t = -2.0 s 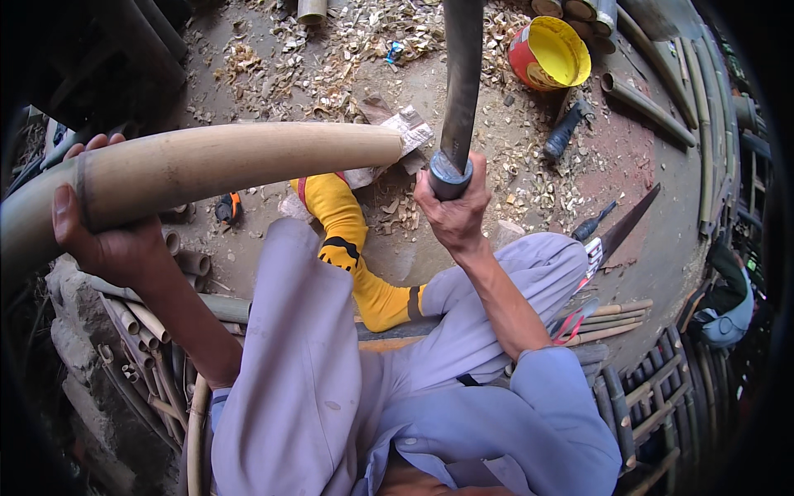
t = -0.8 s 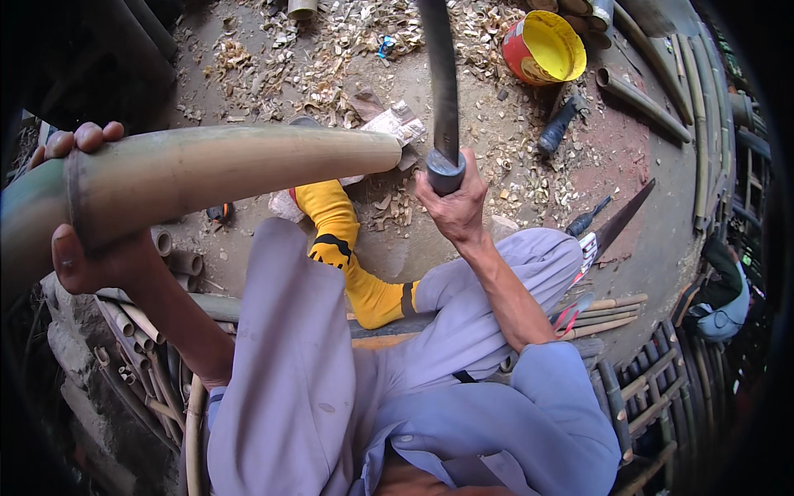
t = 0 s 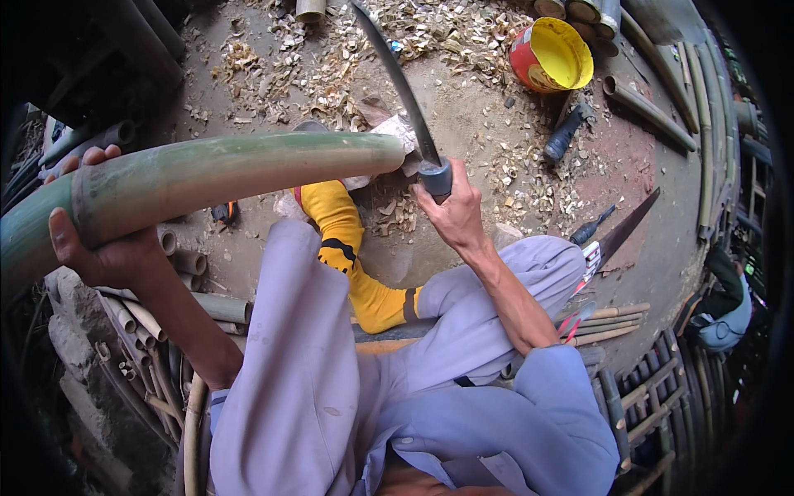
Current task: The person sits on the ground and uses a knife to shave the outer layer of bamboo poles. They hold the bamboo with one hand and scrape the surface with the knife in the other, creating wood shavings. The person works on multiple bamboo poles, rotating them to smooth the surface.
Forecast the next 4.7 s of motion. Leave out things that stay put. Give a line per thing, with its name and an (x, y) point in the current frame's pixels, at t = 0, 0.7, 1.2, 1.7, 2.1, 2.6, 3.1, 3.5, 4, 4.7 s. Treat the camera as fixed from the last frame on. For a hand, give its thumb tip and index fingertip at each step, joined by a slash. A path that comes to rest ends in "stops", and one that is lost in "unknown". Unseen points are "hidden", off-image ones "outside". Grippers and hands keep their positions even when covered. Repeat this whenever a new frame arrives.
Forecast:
green and tan bamboo pole: (167, 180) (162, 186) (164, 177) (169, 186) (166, 193) (166, 188) (167, 190) (171, 195) (172, 195) (180, 204)
long knife with gray handle: (409, 102) (394, 122) (396, 110) (433, 97) (422, 98) (453, 90) (392, 120) (441, 93) (396, 119) (420, 95)
left hand: (56, 220)/(64, 164) (65, 236)/(63, 158) (49, 223)/(58, 162) (52, 266)/(46, 188) (57, 299)/(41, 184) (48, 262)/(48, 188) (46, 264)/(50, 177) (49, 272)/(46, 207) (42, 275)/(40, 194) (51, 299)/(39, 223)

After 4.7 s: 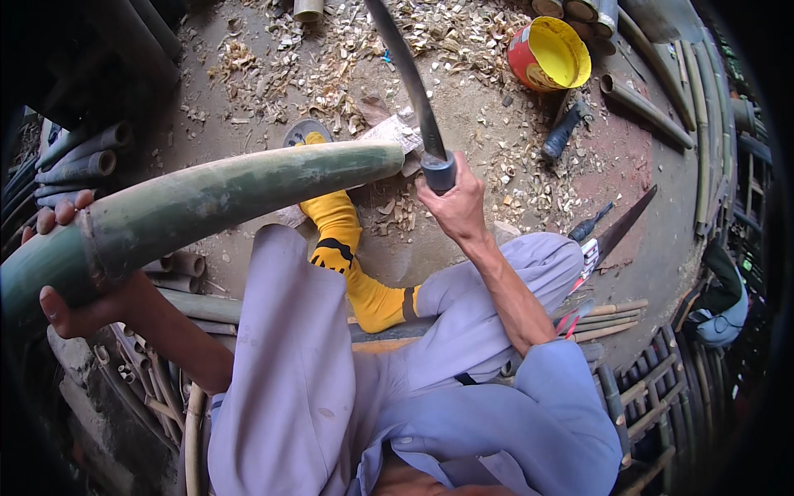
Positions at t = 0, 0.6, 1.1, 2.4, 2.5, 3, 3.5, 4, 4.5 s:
green and tan bamboo pole: (180, 208) (277, 119) (312, 7) (164, 147) (168, 150) (177, 157) (169, 163) (180, 139) (158, 163)
long knife with gray handle: (418, 97) (412, 100) (418, 24) (395, 118) (406, 108) (417, 99) (446, 92) (396, 124) (434, 85)
left hand: (52, 306)/(37, 228) (174, 166)/(200, 146) (260, 89)/(235, 61) (191, 151)/(179, 97) (193, 154)/(178, 96) (197, 173)/(176, 101) (199, 191)/(179, 102) (205, 176)/(192, 89) (184, 161)/(157, 115)
right hand: (420, 182)/(436, 167) (410, 169)/(424, 161) (402, 114)/(426, 95) (414, 195)/(428, 181) (422, 192)/(438, 177) (417, 185)/(432, 170) (413, 184)/(426, 167) (414, 191)/(424, 175) (410, 176)/(428, 163)

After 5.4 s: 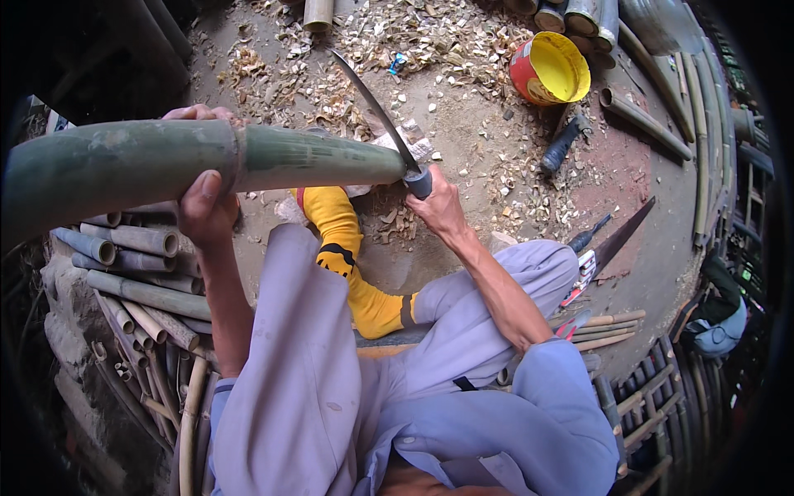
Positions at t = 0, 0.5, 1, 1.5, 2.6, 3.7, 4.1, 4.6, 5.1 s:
green and tan bamboo pole: (180, 157) (180, 160) (174, 169) (182, 168) (175, 164) (184, 179) (164, 180) (176, 184) (188, 183)
long knife with gray handle: (388, 124) (394, 126) (392, 126) (386, 123) (388, 129) (417, 106) (399, 115) (425, 95) (451, 97)
left hand: (204, 178)/(187, 107) (209, 150)/(185, 115) (197, 154)/(183, 109) (206, 178)/(176, 114) (189, 156)/(185, 116) (200, 202)/(163, 124) (165, 172)/(154, 134) (183, 197)/(150, 133) (202, 215)/(163, 124)
right hand: (410, 189)/(424, 174) (412, 183)/(425, 173) (416, 191)/(426, 178) (410, 197)/(422, 179) (410, 196)/(423, 179) (416, 183)/(427, 172) (415, 190)/(428, 174) (418, 173)/(433, 160) (418, 184)/(431, 168)

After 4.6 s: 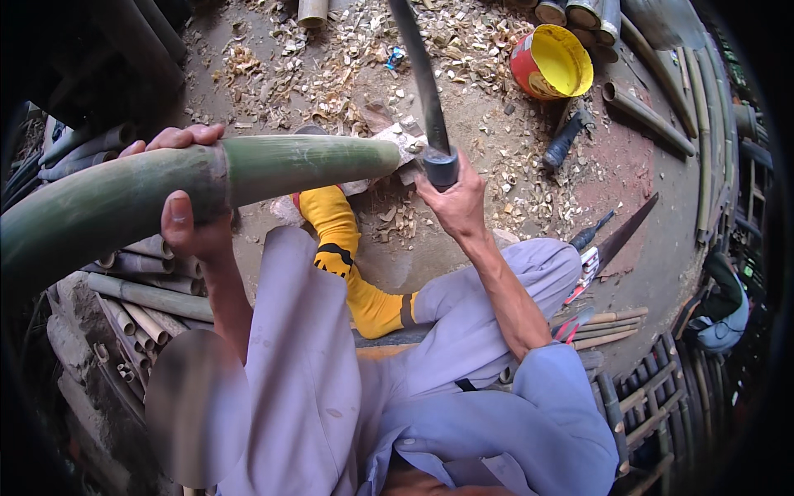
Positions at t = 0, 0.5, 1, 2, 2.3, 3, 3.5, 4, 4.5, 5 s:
green and tan bamboo pole: (167, 188) (178, 188) (181, 173) (184, 191) (181, 185) (129, 161) (267, 185) (338, 124) (329, 137) (315, 155)
long knife with gray handle: (428, 93) (455, 95) (390, 126) (399, 126) (392, 123) (399, 120) (430, 93) (311, 148) (333, 89) (294, 163)
left hand: (174, 202)/(141, 135) (193, 222)/(152, 127) (181, 204)/(161, 116) (195, 210)/(142, 129) (202, 206)/(144, 118) (115, 156)/(145, 140) (247, 194)/(279, 169) (289, 183)/(324, 187) (288, 199)/(317, 207) (283, 223)/(320, 226)
right hand: (420, 173)/(436, 160) (421, 185)/(434, 168) (411, 190)/(421, 179) (417, 196)/(425, 184) (416, 193)/(422, 181) (413, 186)/(423, 169) (415, 175)/(431, 163) (381, 205)/(393, 178) (396, 137)/(406, 119) (372, 184)/(373, 174)

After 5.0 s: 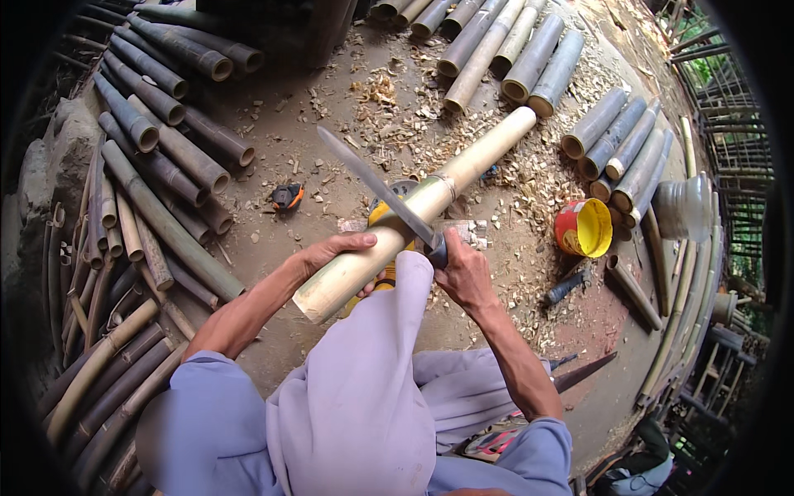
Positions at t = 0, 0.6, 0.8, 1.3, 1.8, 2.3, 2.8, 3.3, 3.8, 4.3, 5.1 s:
green and tan bamboo pole: (424, 205) (414, 205) (419, 201) (419, 196) (414, 195) (410, 194) (410, 183) stops
long knife with gray handle: (390, 198) (379, 201) (459, 167) (452, 147) (372, 205) (424, 161) (429, 148) (414, 162) (362, 208) (417, 164) (444, 154)
left hand: (373, 238)/(385, 258) (366, 238)/(387, 261) (365, 231)/(388, 252) (359, 237)/(380, 253) (353, 234)/(374, 247) (347, 227)/(379, 242) (346, 213)/(378, 225) (342, 228)/(364, 235) (350, 228)/(374, 240) (345, 237)/(366, 251) (348, 230)/(374, 237)
right hand: (438, 250)/(446, 243) (430, 249)/(439, 245) (461, 224)/(476, 218) (460, 213)/(477, 206) (425, 249)/(436, 237) (438, 225)/(455, 214) (439, 216)/(460, 207) (437, 231)/(454, 220) (419, 250)/(432, 235) (433, 225)/(449, 212) (441, 207)/(459, 200)

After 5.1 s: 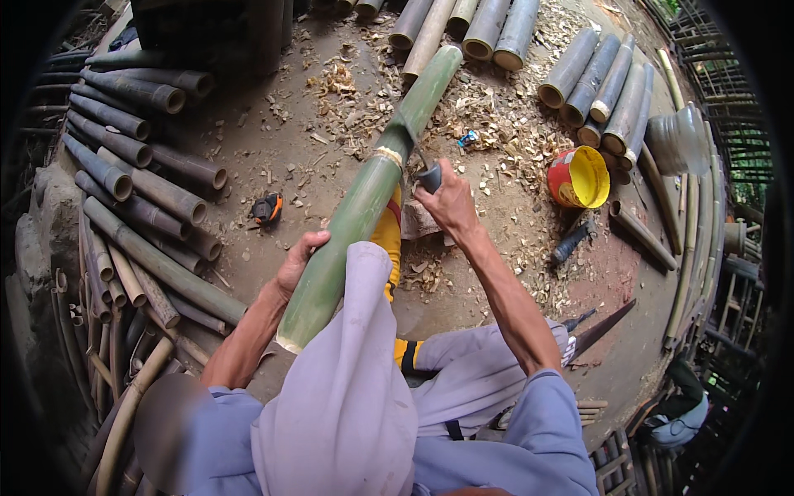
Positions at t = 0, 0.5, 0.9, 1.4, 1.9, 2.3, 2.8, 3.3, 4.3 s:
green and tan bamboo pole: (377, 177) (371, 175) (374, 169) (367, 170) (375, 81) (354, 36) (334, 201) (342, 223) (352, 222)
long knife with gray handle: (409, 134) (335, 181) (415, 120) (349, 152) (544, 201) (524, 220) (466, 121) (469, 118) (429, 118)
left hand: (325, 235)/(355, 235) (319, 228)/(353, 235) (315, 222)/(359, 231) (306, 218)/(368, 233) (362, 225)/(324, 162) outside (317, 252)/(251, 167) (341, 285)/(280, 210) (347, 265)/(272, 205)
right hand: (418, 189)/(435, 178) (397, 221)/(411, 208) (418, 193)/(433, 178) (401, 211)/(413, 195) (506, 237)/(515, 241) (488, 263)/(500, 262) (442, 224)/(471, 194) (434, 211)/(468, 182) (431, 193)/(450, 184)

